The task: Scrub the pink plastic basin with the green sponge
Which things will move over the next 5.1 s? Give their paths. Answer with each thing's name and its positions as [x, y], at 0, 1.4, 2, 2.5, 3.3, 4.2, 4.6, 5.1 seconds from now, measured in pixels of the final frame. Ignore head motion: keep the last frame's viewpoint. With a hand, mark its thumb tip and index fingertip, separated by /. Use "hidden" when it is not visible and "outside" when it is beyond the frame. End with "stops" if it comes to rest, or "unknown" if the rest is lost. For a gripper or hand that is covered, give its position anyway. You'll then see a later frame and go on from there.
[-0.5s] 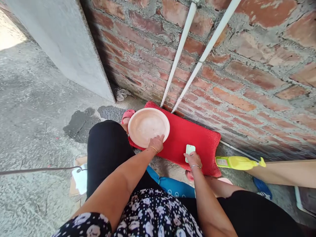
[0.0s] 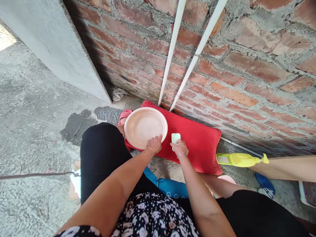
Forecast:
pale green sponge scrubber: [176, 140] [199, 152] [188, 147] [193, 149] [194, 150] [185, 141] [182, 137] [194, 141]
right hand: [171, 143]/[176, 143] [194, 151]/[198, 155] [182, 149]/[187, 151] [187, 151]/[192, 153] [189, 151]/[194, 154] [180, 143]/[185, 145] [177, 140]/[182, 140] [189, 143]/[193, 146]

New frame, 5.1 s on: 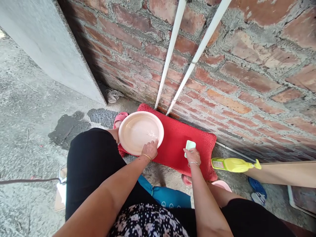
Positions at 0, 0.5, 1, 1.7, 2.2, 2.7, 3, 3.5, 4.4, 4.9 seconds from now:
pale green sponge scrubber: [190, 147] [171, 133] [192, 139] [186, 126] [196, 131] [172, 128] [197, 138] [196, 131] [169, 132] [189, 144]
right hand: [185, 149]/[189, 151] [167, 136]/[172, 136] [187, 141]/[191, 143] [182, 128]/[187, 129] [190, 132]/[194, 135] [169, 132]/[172, 131] [193, 139]/[196, 142] [192, 132]/[195, 134] [165, 136]/[169, 135] [184, 145]/[188, 148]

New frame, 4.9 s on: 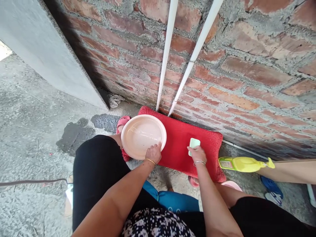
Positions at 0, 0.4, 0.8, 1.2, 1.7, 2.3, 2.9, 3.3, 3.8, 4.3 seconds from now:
pale green sponge scrubber: [194, 145] [171, 142] [200, 155] [167, 150] [191, 159] [166, 161] [166, 161] [192, 168] [176, 157] [200, 165]
right hand: [189, 147]/[193, 149] [166, 147]/[171, 146] [194, 155]/[198, 159] [162, 155]/[167, 154] [185, 161]/[190, 163] [162, 169]/[167, 164] [162, 168]/[167, 164] [186, 172]/[192, 172] [171, 161]/[176, 160] [193, 166]/[198, 169]

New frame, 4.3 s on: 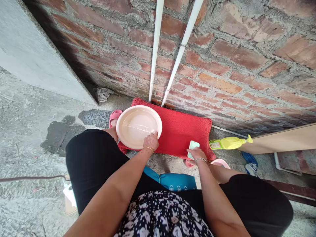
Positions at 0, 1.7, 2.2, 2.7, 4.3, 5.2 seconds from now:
pale green sponge scrubber: [194, 148] [199, 144] [167, 132] [196, 138] [182, 132] [206, 142]
right hand: [188, 149]/[192, 151] [194, 145]/[198, 148] [163, 137]/[167, 136] [191, 140]/[195, 142] [178, 134]/[181, 136] [200, 141]/[204, 144]

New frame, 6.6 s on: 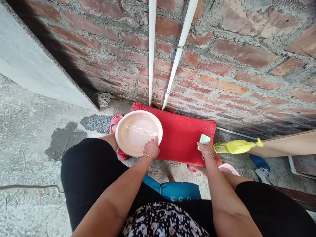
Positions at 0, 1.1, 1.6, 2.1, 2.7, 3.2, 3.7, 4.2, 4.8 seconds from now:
pale green sponge scrubber: [204, 141] [199, 144] [166, 126] [165, 124] [164, 122] [193, 132] [205, 147] [177, 144] [177, 146]
right hand: [197, 142]/[202, 144] [193, 145]/[197, 148] [164, 133]/[168, 130] unknown

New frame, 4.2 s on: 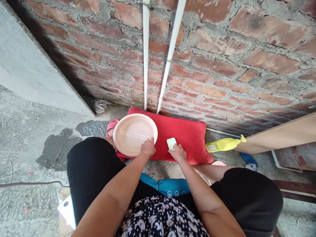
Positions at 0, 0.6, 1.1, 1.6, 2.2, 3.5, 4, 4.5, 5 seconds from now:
pale green sponge scrubber: [172, 144] [172, 145] [167, 147] [160, 142] [172, 141] [164, 132] [178, 135] [167, 130] [172, 141]
left hand: [152, 147]/[152, 139] [151, 149]/[152, 139] [150, 152]/[152, 142] [154, 140]/[153, 142] [155, 147]/[154, 137] [152, 147]/[154, 136] stops
right hand: [169, 151]/[173, 148] [168, 150]/[173, 149] [164, 153]/[168, 152] [155, 147]/[159, 148] [168, 145]/[172, 146] [161, 137]/[165, 135] [174, 139]/[178, 138] [166, 135]/[169, 132] [168, 146]/[173, 144]

